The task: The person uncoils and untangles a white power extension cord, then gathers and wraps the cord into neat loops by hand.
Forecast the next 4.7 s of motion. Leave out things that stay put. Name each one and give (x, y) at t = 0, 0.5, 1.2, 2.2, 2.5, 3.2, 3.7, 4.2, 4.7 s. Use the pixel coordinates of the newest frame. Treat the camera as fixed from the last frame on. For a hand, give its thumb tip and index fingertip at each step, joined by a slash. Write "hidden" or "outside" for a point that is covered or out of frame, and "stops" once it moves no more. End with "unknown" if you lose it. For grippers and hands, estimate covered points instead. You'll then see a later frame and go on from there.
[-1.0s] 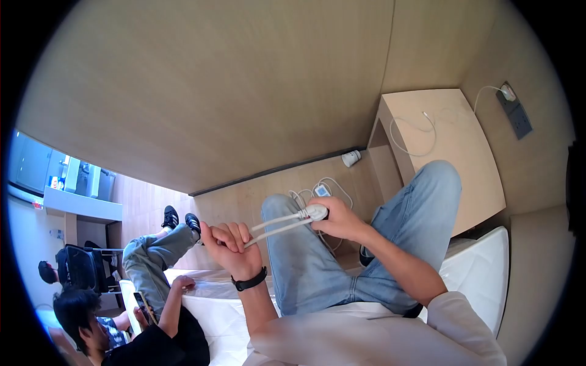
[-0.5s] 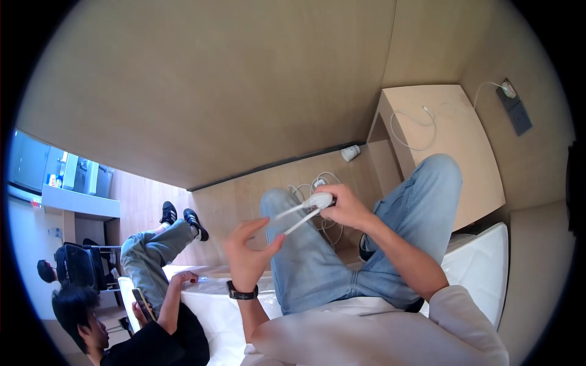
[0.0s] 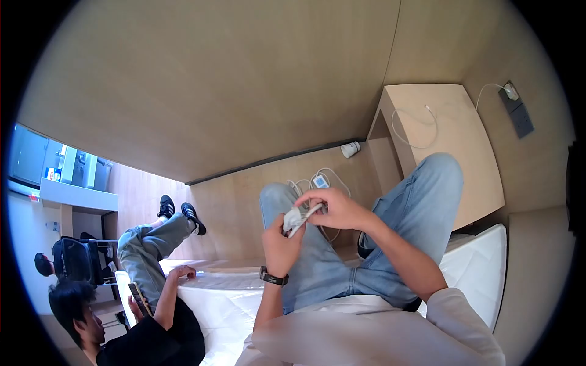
white power extension cord: (296, 219) (301, 214) (309, 221) (317, 205) (331, 194) (314, 187) (313, 186) (333, 171) (293, 183)
left hand: (304, 223)/(295, 220) (308, 217)/(315, 224) (320, 225)/(319, 229) (321, 217)/(321, 200) (327, 209)/(312, 196) (329, 219)/(335, 229) (327, 209)/(330, 210) (341, 217)/(345, 219) (310, 210)/(304, 210)
right hand: (311, 218)/(302, 209) (314, 203)/(307, 200) (317, 207)/(310, 204) (304, 226)/(297, 187) (315, 207)/(317, 179) (305, 222)/(302, 215) (303, 207)/(305, 210) (322, 178)/(321, 192) (321, 195)/(316, 184)

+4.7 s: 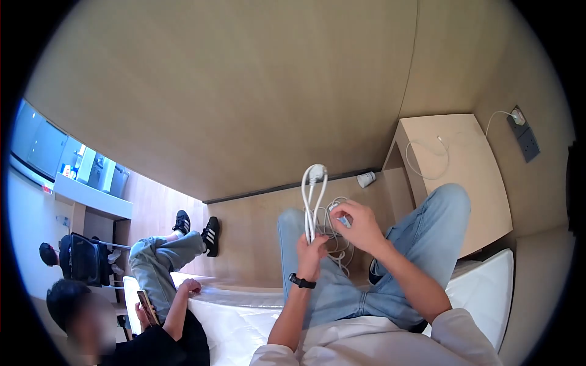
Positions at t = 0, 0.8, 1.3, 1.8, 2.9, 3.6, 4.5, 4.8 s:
white power extension cord: (312, 210) (331, 223) (324, 235) (319, 223) (339, 229) (305, 226) (282, 238) (223, 240)
left hand: (326, 237)/(320, 236) (327, 239)/(331, 238) (340, 229)/(325, 223) (326, 222)/(317, 207) (350, 235)/(323, 227) (303, 222)/(281, 218) (308, 218)/(311, 224) (246, 213)/(251, 226)
right hand: (337, 223)/(333, 213) (340, 220)/(339, 221) (322, 252)/(317, 236) (323, 239)/(324, 233) (344, 209)/(332, 215) (329, 235)/(329, 209) (318, 262)/(314, 247) (319, 256)/(324, 254)

